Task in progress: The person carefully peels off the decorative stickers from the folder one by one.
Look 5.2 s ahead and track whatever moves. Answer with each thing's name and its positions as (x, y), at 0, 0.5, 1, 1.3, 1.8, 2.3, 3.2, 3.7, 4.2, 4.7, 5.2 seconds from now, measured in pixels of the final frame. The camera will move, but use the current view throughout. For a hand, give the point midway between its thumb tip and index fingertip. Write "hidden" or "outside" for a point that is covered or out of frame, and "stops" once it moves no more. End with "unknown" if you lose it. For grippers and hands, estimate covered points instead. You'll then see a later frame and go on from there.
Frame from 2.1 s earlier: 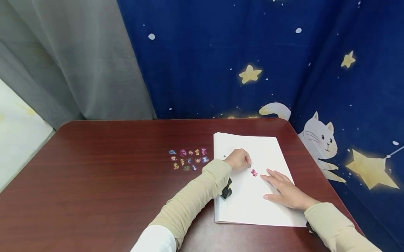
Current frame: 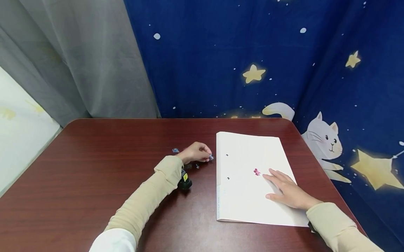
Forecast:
small blue sticker: (211, 158) (202, 164) (204, 166) (204, 167) (203, 167) hidden hidden (204, 166) stops
left hand: (207, 156) (197, 163) (198, 166) (198, 165) (197, 165) (203, 163) (247, 163) (253, 170) stops

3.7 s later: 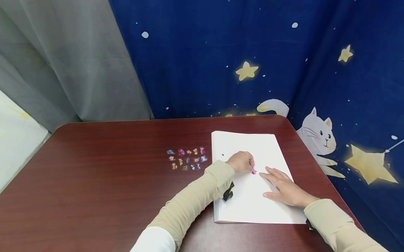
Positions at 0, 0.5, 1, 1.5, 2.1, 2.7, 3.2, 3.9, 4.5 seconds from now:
small pink sticker: (254, 171) (253, 171) (254, 171) (254, 171) (254, 171) (254, 171) (252, 169) (227, 164) (208, 165)
left hand: (248, 169) (249, 169) (248, 170) (249, 169) (249, 169) (249, 171) (248, 168) (225, 161) (206, 163)

